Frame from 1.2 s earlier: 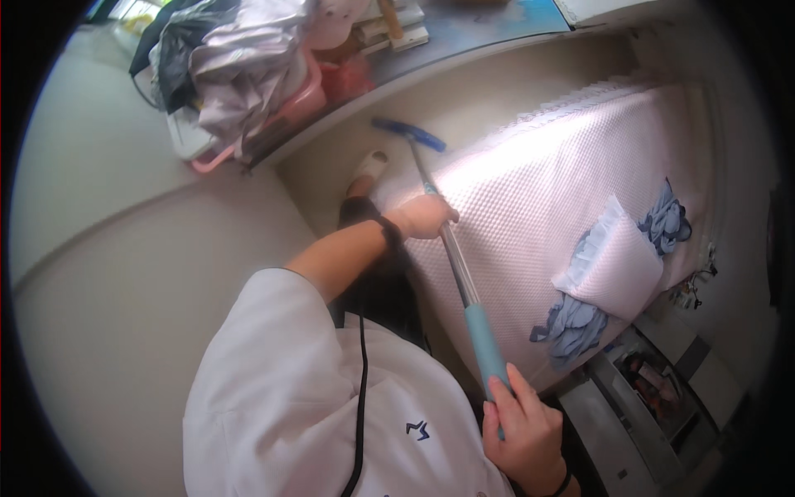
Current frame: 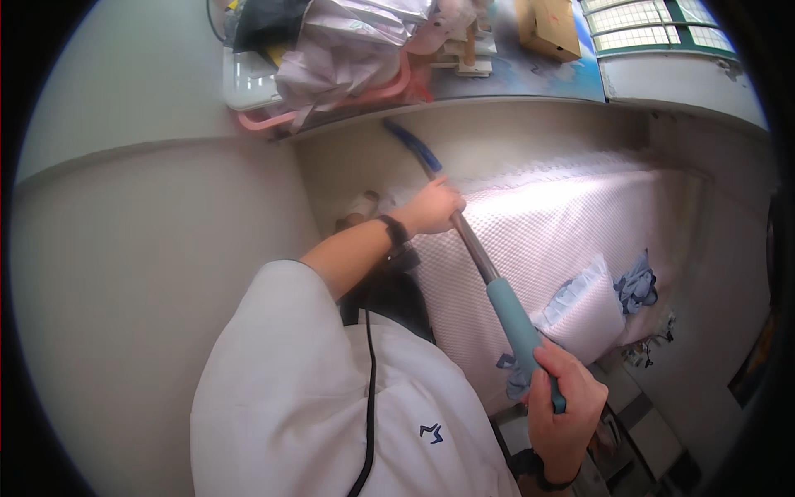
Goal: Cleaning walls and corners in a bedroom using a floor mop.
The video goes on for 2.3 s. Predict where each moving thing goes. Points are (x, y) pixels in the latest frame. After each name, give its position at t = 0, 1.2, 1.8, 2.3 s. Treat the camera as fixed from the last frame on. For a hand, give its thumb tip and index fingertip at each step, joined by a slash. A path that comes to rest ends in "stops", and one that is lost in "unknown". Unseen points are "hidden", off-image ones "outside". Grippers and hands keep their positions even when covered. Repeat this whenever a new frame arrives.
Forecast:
floor mop with blue head and teal grip: (473, 246) (440, 323) (428, 310) (418, 326)
left hand: (455, 218)/(452, 215) (426, 280)/(419, 276) (412, 257)/(410, 253) (407, 276)/(401, 273)
right hand: (547, 373)/(545, 354) (496, 424)/(492, 413) (491, 421)/(487, 410) (462, 418)/(457, 407)

